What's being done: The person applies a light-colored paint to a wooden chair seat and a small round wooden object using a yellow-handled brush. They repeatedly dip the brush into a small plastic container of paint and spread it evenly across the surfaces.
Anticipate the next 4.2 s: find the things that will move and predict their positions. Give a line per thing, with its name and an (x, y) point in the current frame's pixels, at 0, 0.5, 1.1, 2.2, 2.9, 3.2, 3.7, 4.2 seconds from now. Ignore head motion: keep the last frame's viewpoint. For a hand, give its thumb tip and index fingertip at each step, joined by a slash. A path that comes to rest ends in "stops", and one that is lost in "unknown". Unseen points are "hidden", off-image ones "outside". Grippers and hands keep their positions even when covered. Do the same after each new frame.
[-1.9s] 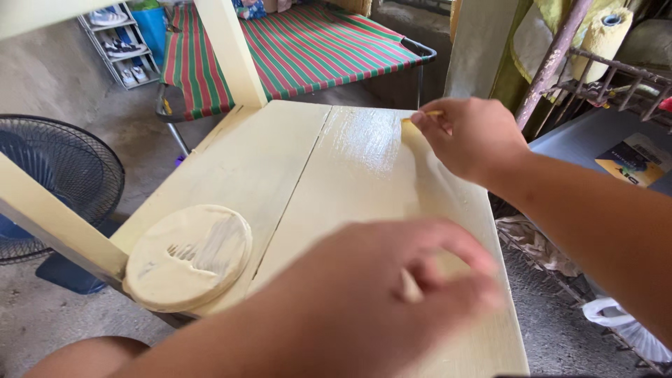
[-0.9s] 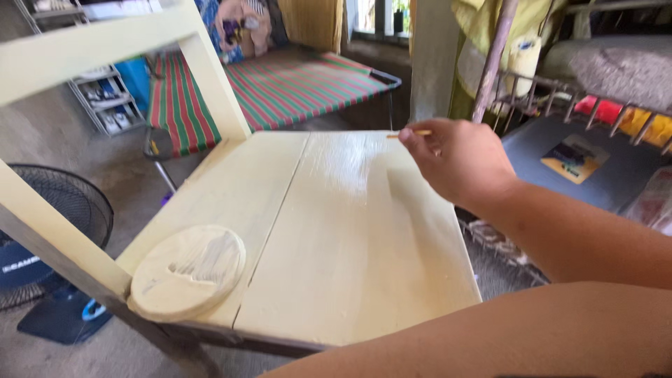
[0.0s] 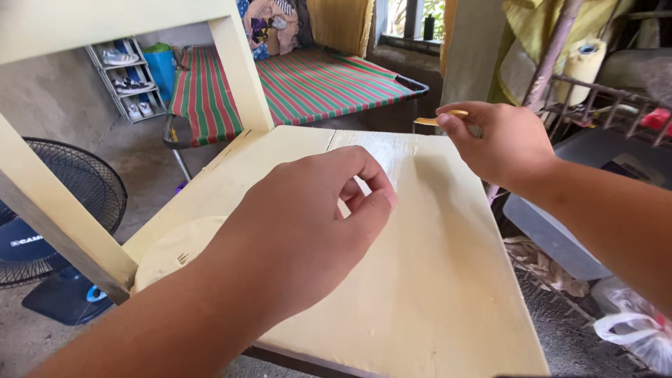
yellow-handled paintbrush: (438, 120) (431, 145) (418, 174) (456, 254) (442, 128) (420, 202) (430, 245) (400, 185)
left hand: (387, 203)/(381, 204) (355, 218)/(358, 216) (343, 204)/(345, 204) (337, 200)/(338, 195) (332, 213)/(330, 209) (336, 213)/(336, 206) (310, 223)/(308, 214) (264, 210)/(264, 208)
right hand: (445, 125)/(450, 120) (426, 129)/(427, 129) (427, 164)/(420, 160) (484, 199)/(458, 221) (449, 96)/(445, 111) (427, 196)/(423, 192) (453, 189)/(440, 208) (413, 176)/(405, 172)

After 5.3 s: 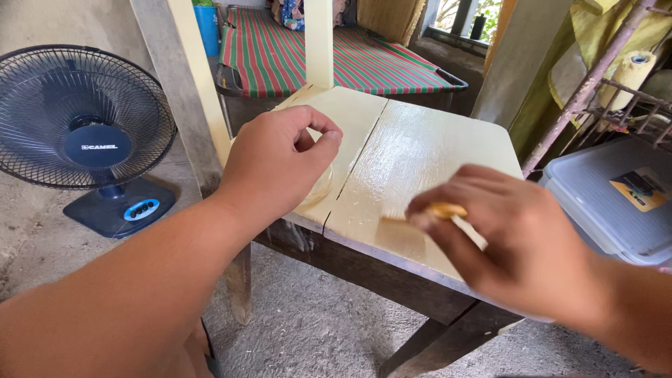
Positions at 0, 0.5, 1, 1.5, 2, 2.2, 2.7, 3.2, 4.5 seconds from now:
yellow-handled paintbrush: (422, 216) (394, 170) (423, 191) (401, 175) (418, 113) (421, 94) (400, 103) (386, 215) (366, 161)
left hand: (336, 137)/(331, 140) (328, 132)/(324, 133) (330, 138)/(328, 139) (338, 136)/(335, 137) (371, 129)/(368, 130) (367, 126)/(363, 129) (350, 102)/(346, 105) (343, 102)/(334, 105) (287, 209)/(252, 104)
right hand: (422, 222)/(417, 216) (400, 132)/(397, 147) (435, 152)/(428, 165) (414, 136)/(405, 147) (424, 90)/(423, 99) (429, 67)/(426, 78) (406, 94)/(403, 94) (410, 214)/(398, 212) (399, 135)/(391, 145)

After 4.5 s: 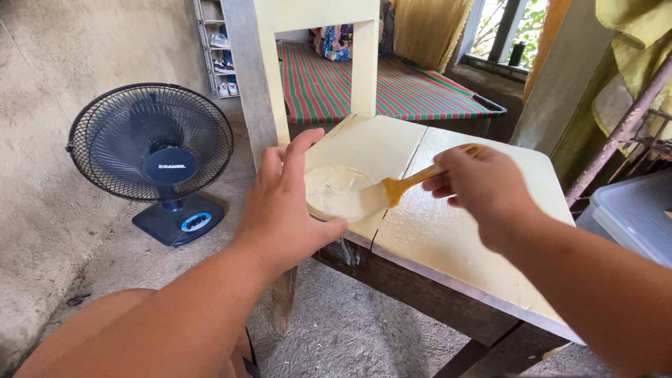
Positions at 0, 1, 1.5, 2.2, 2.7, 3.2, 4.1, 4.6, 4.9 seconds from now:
yellow-handled paintbrush: (412, 181) (534, 140) (545, 124) (571, 230) (550, 141) (547, 145) (543, 119) (570, 179) (543, 147)
left hand: (341, 223)/(317, 131) (465, 186)/(478, 162) (483, 174)/(497, 161) (493, 171)/(503, 166) (501, 175)/(508, 176) (498, 170)/(503, 171) (490, 158)/(489, 159) (484, 160)/(486, 161) (481, 162)/(485, 165)
right hand: (444, 157)/(436, 166) (529, 134)/(537, 147) (544, 113)/(553, 140) (581, 208)/(579, 233) (553, 112)/(560, 134) (551, 134)/(557, 153) (549, 109)/(552, 122) (591, 160)/(568, 176) (556, 119)/(555, 141)

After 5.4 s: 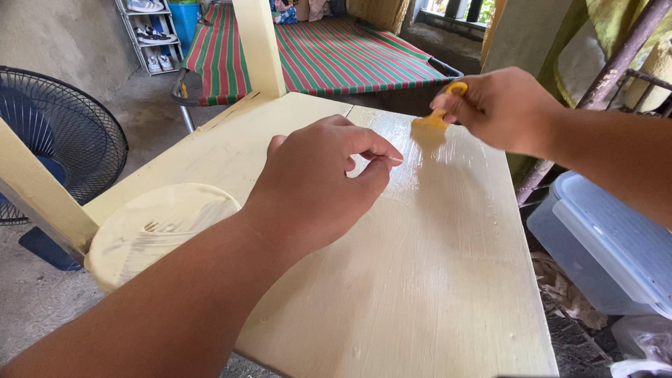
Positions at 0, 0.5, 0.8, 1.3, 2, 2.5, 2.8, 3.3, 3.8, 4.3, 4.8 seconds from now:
yellow-handled paintbrush: (439, 113) (487, 163) (487, 88) (484, 236) (465, 172) (458, 74) (418, 107) (420, 349) (450, 293) (232, 180) (252, 167)
left hand: (385, 168)/(396, 172) (365, 167)/(375, 167) (355, 172)/(366, 174) (360, 179)/(373, 178) (345, 186)/(356, 187) (333, 173)/(345, 175) (333, 169)/(345, 171) (332, 182)/(340, 182) (241, 181)/(238, 145) (220, 250)/(139, 182) (227, 256)/(139, 184)
right hand: (444, 103)/(439, 107) (524, 103)/(503, 140) (496, 58)/(499, 78) (502, 237)/(495, 237) (478, 132)/(477, 160) (462, 50)/(462, 58) (420, 99)/(424, 97) outside/(429, 355) (448, 292)/(443, 272) (234, 184)/(231, 166) (263, 134)/(269, 148)

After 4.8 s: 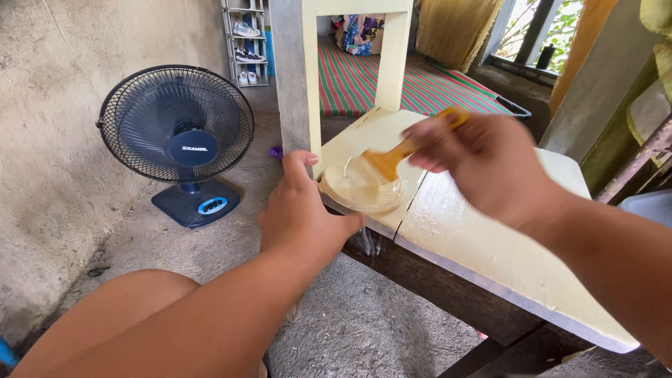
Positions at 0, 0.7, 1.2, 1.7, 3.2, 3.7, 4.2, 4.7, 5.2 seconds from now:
yellow-handled paintbrush: (403, 150) (648, 257) outside (623, 337) (556, 215) (528, 144) (498, 215) (483, 148) (522, 219)
left hand: (362, 217)/(310, 156) (465, 189)/(460, 158) (460, 198)/(459, 176) (453, 197)/(452, 185) (417, 164)/(423, 168) (425, 153)/(428, 160) (429, 149)/(430, 156) (431, 142)/(432, 149) (437, 149)/(439, 155)
right hand: (425, 127)/(412, 140) outside outside/(661, 295) (620, 337)/(613, 306) (600, 187)/(578, 205) (538, 134)/(530, 137) (521, 182)/(511, 203) (493, 137)/(486, 139) (542, 172)/(526, 193)

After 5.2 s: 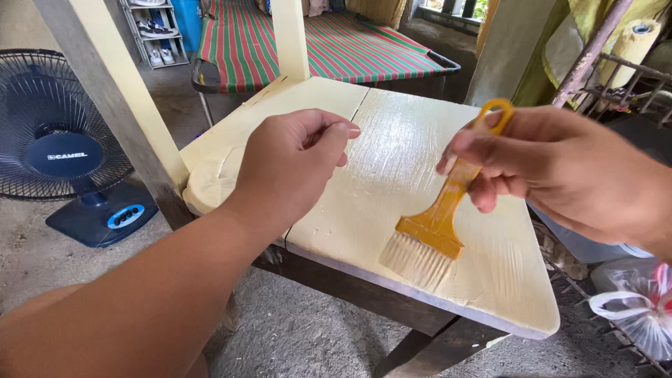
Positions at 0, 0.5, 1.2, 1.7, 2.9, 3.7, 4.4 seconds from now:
yellow-handled paintbrush: (452, 195) (453, 95) (486, 172) (568, 216) (497, 113) (583, 177) (574, 183)
left hand: (346, 129)/(355, 135) (355, 133)/(364, 140) (385, 133)/(390, 133) (379, 167)/(382, 164) (418, 147)/(422, 146) (452, 174)/(452, 176) (432, 206)/(437, 202)
right hand: (465, 141)/(454, 165) (460, 69)/(456, 81) (504, 167)/(489, 168) (587, 161)/(560, 185) (506, 110)/(506, 108) (623, 156)/(603, 169) (618, 169)/(597, 185)

